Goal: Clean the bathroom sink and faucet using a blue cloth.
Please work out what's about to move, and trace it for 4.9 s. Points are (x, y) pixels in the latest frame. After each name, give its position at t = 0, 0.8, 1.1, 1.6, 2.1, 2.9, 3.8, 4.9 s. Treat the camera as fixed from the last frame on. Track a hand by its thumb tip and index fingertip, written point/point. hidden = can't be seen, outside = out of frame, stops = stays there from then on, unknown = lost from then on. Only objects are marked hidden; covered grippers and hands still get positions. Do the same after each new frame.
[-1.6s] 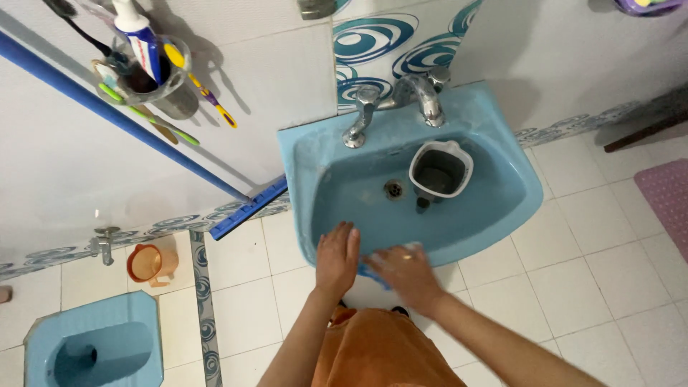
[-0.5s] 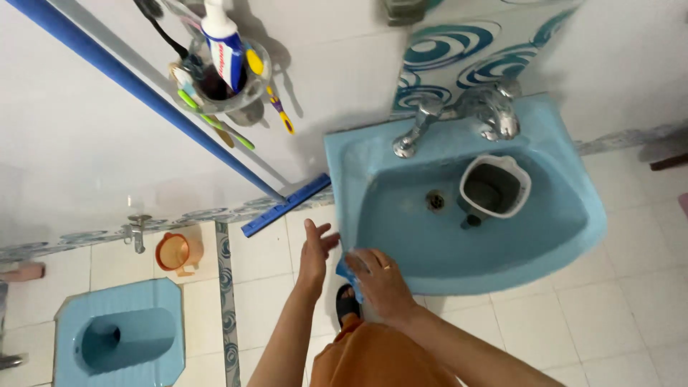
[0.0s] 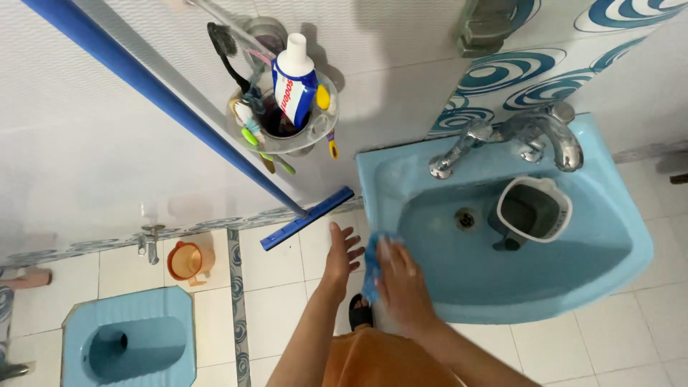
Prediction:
blue cloth: (374, 266) (416, 312) (457, 318) (557, 285) (639, 269) (614, 185) (587, 172) (614, 196)
grey mug with white rim: (532, 210) (532, 210) (532, 210) (532, 210) (532, 210) (532, 210) (527, 208) (620, 117)
left hand: (332, 225)/(351, 229) (370, 199)/(371, 194) (456, 234)/(453, 230) (555, 247)/(541, 257) (592, 264)/(573, 260) (561, 278)/(558, 280) (523, 237)/(499, 221) (602, 155)/(581, 129)
right hand: (378, 278)/(382, 241) (426, 322)/(417, 293) (469, 321)/(463, 301) (571, 294)/(565, 267) (655, 268)/(640, 249) (621, 178)/(616, 175) (595, 167)/(585, 154) (635, 213)/(610, 197)

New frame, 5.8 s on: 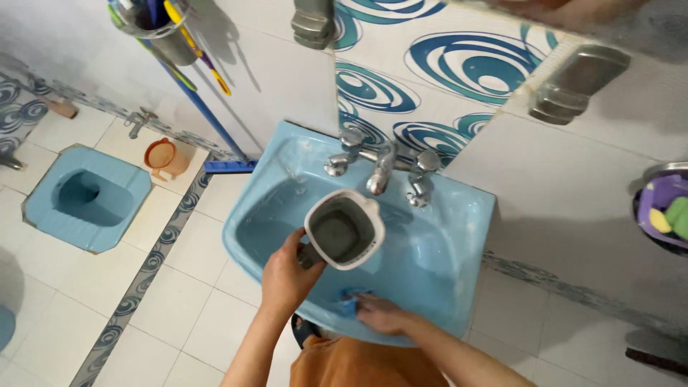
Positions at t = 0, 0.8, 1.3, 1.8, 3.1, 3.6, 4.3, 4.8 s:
blue cloth: (351, 302) (410, 304) (338, 289) (294, 269) (349, 300) (297, 274) (368, 293) (274, 251)
grey mug with white rim: (344, 230) (286, 140) (276, 144) stops
left hand: (324, 263)/(305, 227) (268, 164)/(251, 137) (258, 199)/(232, 167) (266, 234)/(259, 210) (254, 230)/(255, 214) (237, 223)/(242, 214) (244, 215)/(253, 212) (256, 202)/(266, 203)
right hand: (359, 313)/(355, 306) (407, 314)/(408, 291) (341, 295)/(341, 285) (299, 277)/(302, 262) (348, 312)/(348, 301) (300, 291)/(301, 293) (367, 306)/(367, 292) (276, 253)/(283, 240)

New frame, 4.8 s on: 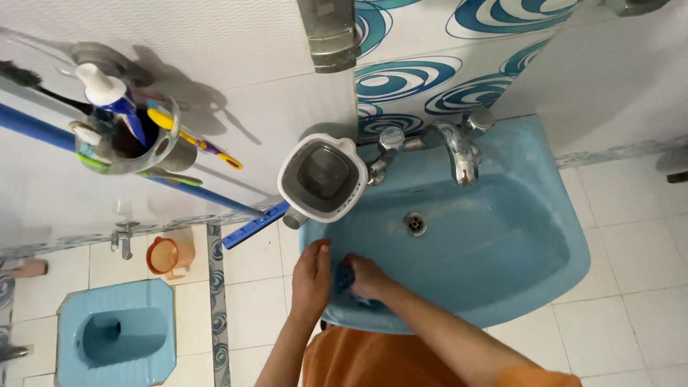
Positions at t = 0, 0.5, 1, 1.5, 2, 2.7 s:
blue cloth: (345, 279) (347, 265) (341, 253) (344, 237) (333, 236) (369, 212)
right hand: (350, 281)/(346, 264) (343, 285)/(344, 257) (339, 246)/(345, 240) (347, 230)/(349, 209) (336, 233)/(330, 226) (355, 206)/(360, 199)

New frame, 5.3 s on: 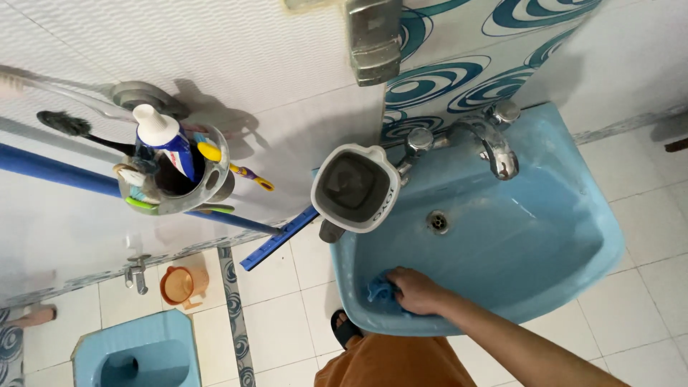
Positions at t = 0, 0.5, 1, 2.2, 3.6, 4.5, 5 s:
blue cloth: (381, 289) (392, 291) (408, 297) (400, 256) (496, 251) (412, 268) (411, 266)
right hand: (396, 295)/(387, 278) (401, 305)/(393, 294) (410, 303)/(412, 300) (389, 286)/(386, 269) (469, 271)/(473, 253) (409, 286)/(400, 276) (409, 266)/(406, 264)

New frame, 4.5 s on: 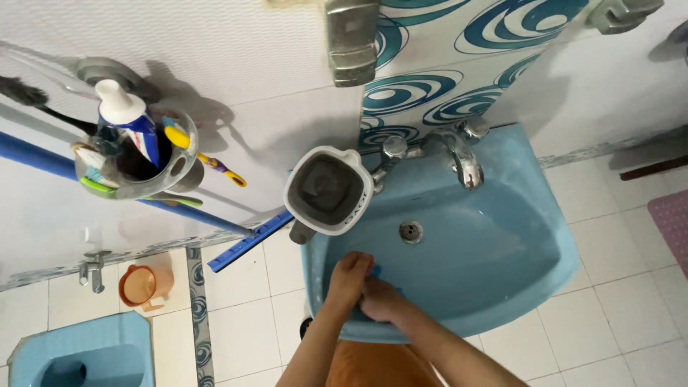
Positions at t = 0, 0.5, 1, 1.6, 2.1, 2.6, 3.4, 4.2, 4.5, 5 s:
blue cloth: (377, 275) (377, 273) (376, 272) (373, 267) (428, 229) (447, 221) hidden (459, 266) (433, 271) (386, 280)
left hand: (364, 255)/(371, 259) (372, 250)/(376, 251) (369, 245)/(373, 246) (363, 256)/(369, 260) (364, 264)/(370, 265) (363, 259)/(369, 260) (363, 252)/(369, 254) (354, 253)/(363, 253) (351, 254)/(358, 254) (354, 272)/(362, 276)
right hand: (373, 292)/(365, 282) (374, 273)/(372, 271) (392, 275)/(391, 268) (391, 251)/(389, 245) (427, 222)/(426, 214) (448, 224)/(452, 213) (360, 281)/(361, 282) (437, 282)/(427, 267) (361, 303)/(365, 299) (385, 299)/(394, 276)

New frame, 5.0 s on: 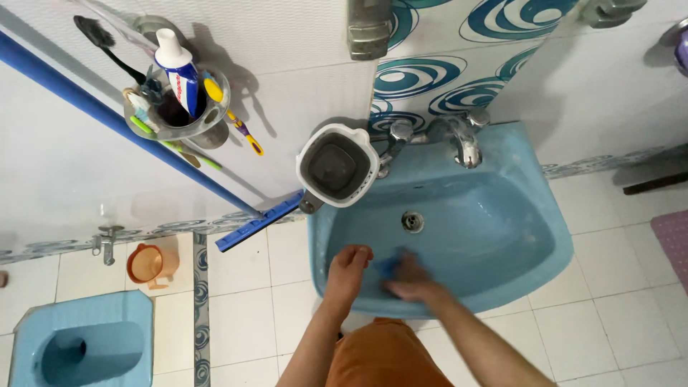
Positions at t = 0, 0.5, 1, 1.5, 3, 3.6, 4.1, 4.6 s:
blue cloth: (391, 267) (448, 240) (463, 219) (397, 221) (469, 289) (515, 246) (498, 228) (492, 217)
left hand: (362, 250)/(369, 255) (369, 244)/(375, 244) (371, 242)/(377, 242) (363, 253)/(370, 252) (388, 281)/(397, 280) (419, 255)/(424, 254) (412, 255)/(416, 252) (409, 259)/(414, 256)
right hand: (389, 284)/(399, 264) (432, 265)/(435, 230) (452, 257)/(442, 227) (394, 254)/(382, 225) (472, 290)/(470, 285) (513, 260)/(509, 254) (512, 240)/(506, 237) (503, 224)/(491, 218)

